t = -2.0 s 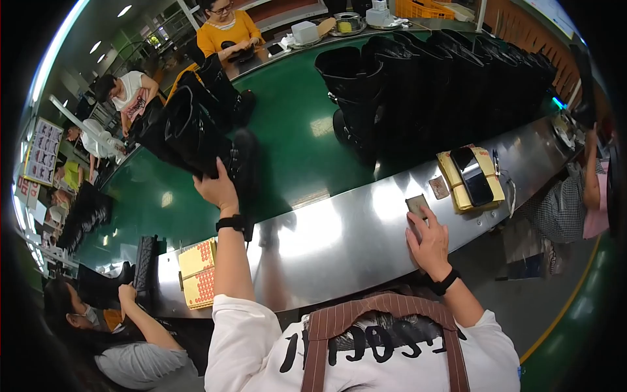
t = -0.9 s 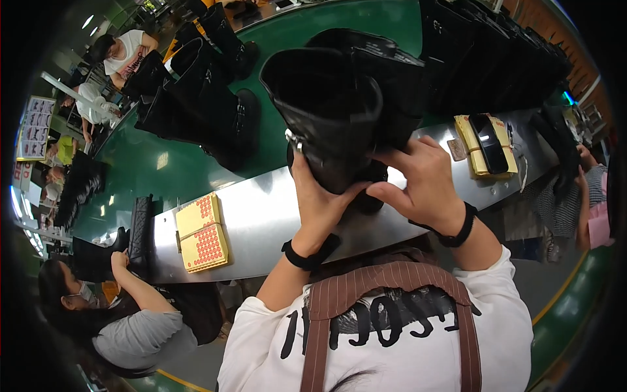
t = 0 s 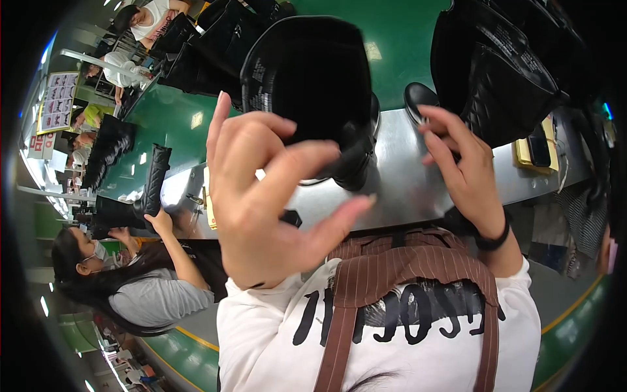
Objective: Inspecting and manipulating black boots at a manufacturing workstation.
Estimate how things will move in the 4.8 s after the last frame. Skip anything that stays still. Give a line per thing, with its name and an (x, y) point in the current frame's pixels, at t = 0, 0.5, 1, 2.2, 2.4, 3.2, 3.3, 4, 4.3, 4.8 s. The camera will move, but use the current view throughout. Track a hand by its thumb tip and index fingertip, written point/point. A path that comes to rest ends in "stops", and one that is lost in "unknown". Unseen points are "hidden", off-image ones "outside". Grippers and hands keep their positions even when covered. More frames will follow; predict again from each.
tall black buckled boot: (313, 103) (319, 187) (302, 131) (295, 133) (294, 133) (298, 138) (300, 138) (290, 145) stops
tall black buckled boot: (485, 83) (485, 83) (485, 83) (485, 83) (485, 83) (485, 83) (485, 83) (513, 131) (505, 124) (491, 105)
left hand: (346, 213)/(322, 153) (312, 296)/(306, 297) (298, 168)/(196, 190) (356, 190)/(348, 178) (355, 196)/(348, 180) (355, 198)/(337, 184) (352, 201)/(333, 189) (460, 96)/(449, 114) (459, 115)/(448, 118) (430, 161)/(424, 152)
right hand: (426, 141)/(424, 109) (373, 111)/(371, 110) (396, 164)/(394, 159) (364, 185)/(368, 197) (362, 182)/(365, 196) (469, 183)/(504, 129) (493, 160)/(539, 115) (547, 196)/(572, 183) (545, 128)/(584, 118) (488, 151)/(492, 136)

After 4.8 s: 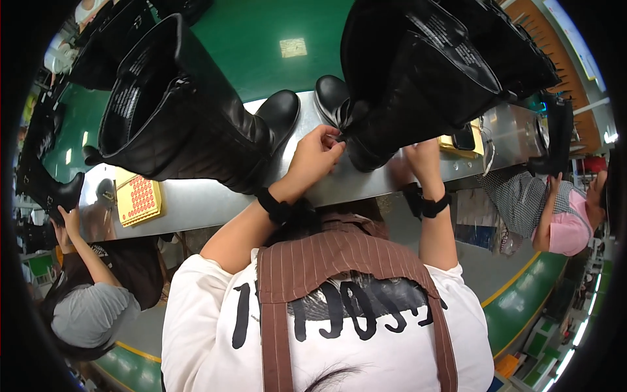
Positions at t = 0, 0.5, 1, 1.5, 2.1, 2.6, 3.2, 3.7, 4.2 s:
tall black buckled boot: (186, 122) (186, 122) (186, 122) (186, 122) (186, 122) (191, 119) (174, 143) (238, 226) (209, 41)
tall black buckled boot: (411, 88) (410, 88) (411, 86) (428, 86) (410, 86) (418, 116) (427, 131) (351, 214) (329, 31)
left hand: (342, 144)/(336, 135) (343, 142)/(337, 144) (345, 141)/(345, 155) (380, 91)/(373, 134) (268, 220)/(248, 212) (267, 157)/(256, 133) (284, 161)/(274, 127) (244, 130)/(266, 113) (221, 127)/(257, 109)
right hand: (406, 135)/(411, 120) (412, 139)/(417, 120) (354, 163)/(363, 139) (367, 158)/(372, 135) (369, 161)/(375, 131) (360, 158)/(360, 137) (337, 162)/(335, 132) (351, 112)/(321, 106) (363, 116)/(328, 110)

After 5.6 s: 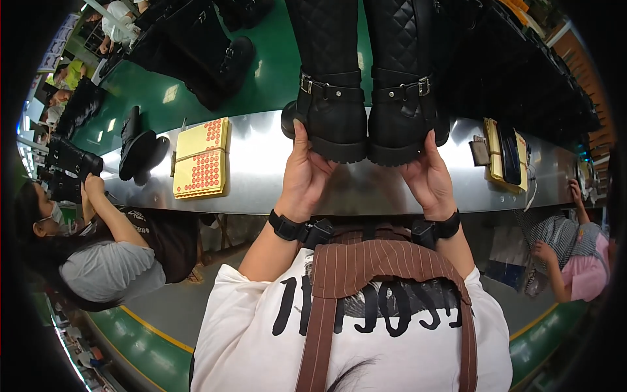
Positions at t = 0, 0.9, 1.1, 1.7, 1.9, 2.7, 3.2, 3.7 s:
tall black buckled boot: (328, 73) (323, 53) (326, 52) (428, 145) (413, 80) (337, 82) outside outside
tall black buckled boot: (402, 73) (410, 51) (413, 49) (442, 220) (408, 157) (276, 61) outside outside
left hand: (293, 122)/(321, 113) (296, 132)/(310, 117) (298, 132)/(322, 118) (352, 130)/(374, 146) (316, 121)/(323, 117) (350, 136)/(318, 108) (314, 10)/(300, 10) (310, 21)/(302, 9)
right hand: (431, 132)/(407, 122) (426, 141)/(404, 127) (426, 149)/(401, 133) (413, 144)/(397, 137) (400, 137)/(409, 106) (368, 215)/(364, 173) (420, 188)/(422, 182) (421, 195)/(423, 187)

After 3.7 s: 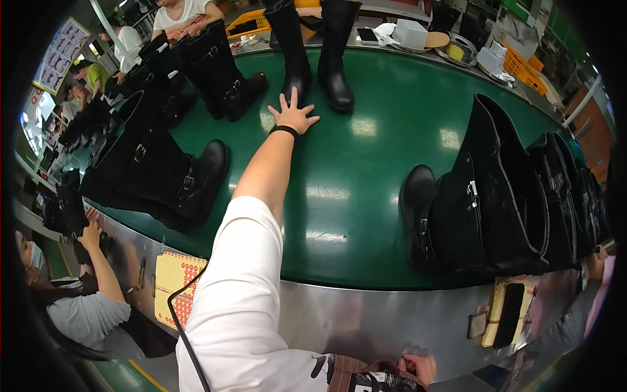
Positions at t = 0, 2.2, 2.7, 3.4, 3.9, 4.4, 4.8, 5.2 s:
tall black quilted boot: (475, 196) (475, 196) (475, 196) (475, 196) (440, 244) (445, 309) outside outside
tall black quilted boot: hidden (523, 274) (523, 274) (523, 274) (473, 274) outside (498, 361) (488, 388)
right hand: (402, 359)/(405, 356) (400, 351)/(403, 351) (401, 351)/(403, 352) (400, 352)/(403, 352) (400, 350)/(404, 350) (365, 375)/(425, 346) (456, 362)/(469, 350) outside

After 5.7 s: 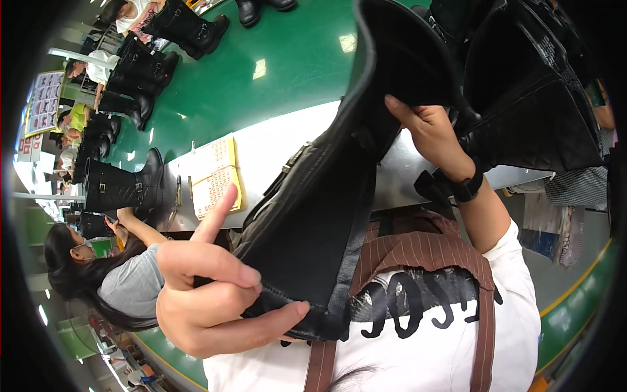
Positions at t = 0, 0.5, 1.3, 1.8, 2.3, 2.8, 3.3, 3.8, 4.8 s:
tall black quilted boot: (338, 186) (274, 102) (257, 111) (248, 113) (286, 106) (297, 111) (286, 121) (291, 119) (267, 110)
small metal thread snips: hidden hidden hidden hidden hidden hidden (397, 129) (423, 128) hidden
left hand: (277, 332)/(300, 314) (241, 118)/(84, 138) (337, 179)/(325, 163) (315, 165)/(300, 143) (318, 149)/(346, 141) (334, 159)/(341, 135) (342, 165)/(346, 141) (338, 174)/(345, 150) (333, 158)/(325, 137)
right hand: (384, 98)/(373, 97) (372, 139)/(367, 120) (345, 156)/(347, 158) (524, 154)/(518, 151) (543, 122)/(549, 125) (565, 209)/(556, 191) (399, 142)/(412, 141) (411, 138)/(420, 141) (557, 93)/(557, 89)

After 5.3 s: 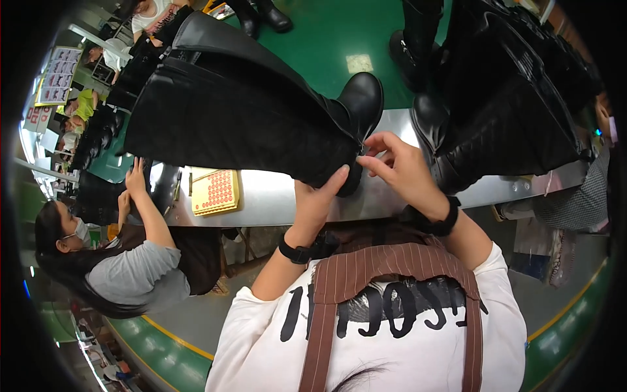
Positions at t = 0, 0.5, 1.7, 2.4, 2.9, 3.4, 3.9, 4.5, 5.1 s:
tall black quilted boot: (255, 118) (258, 119) (288, 98) (320, 109) (304, 110) (288, 106) (267, 111) stops
tall black quilted boot: (495, 118) (495, 118) (495, 118) (495, 118) (495, 118) (495, 118) (511, 128) (495, 157) (500, 127)
left hand: (345, 171)/(334, 149) (342, 184)/(334, 167) (325, 173)/(270, 138) (302, 82)/(313, 47) (347, 183)/(299, 150) (340, 178)/(321, 164) (401, 171)/(391, 133) (428, 119)/(426, 121) (420, 167)/(404, 140)
right hand: (369, 159)/(373, 154) (347, 161)/(355, 179) (344, 152)/(347, 171) (349, 156)/(352, 175) (354, 158)/(358, 180) (436, 205)/(449, 155) (515, 219)/(544, 200) (543, 235)/(558, 234) (526, 180)/(592, 169)

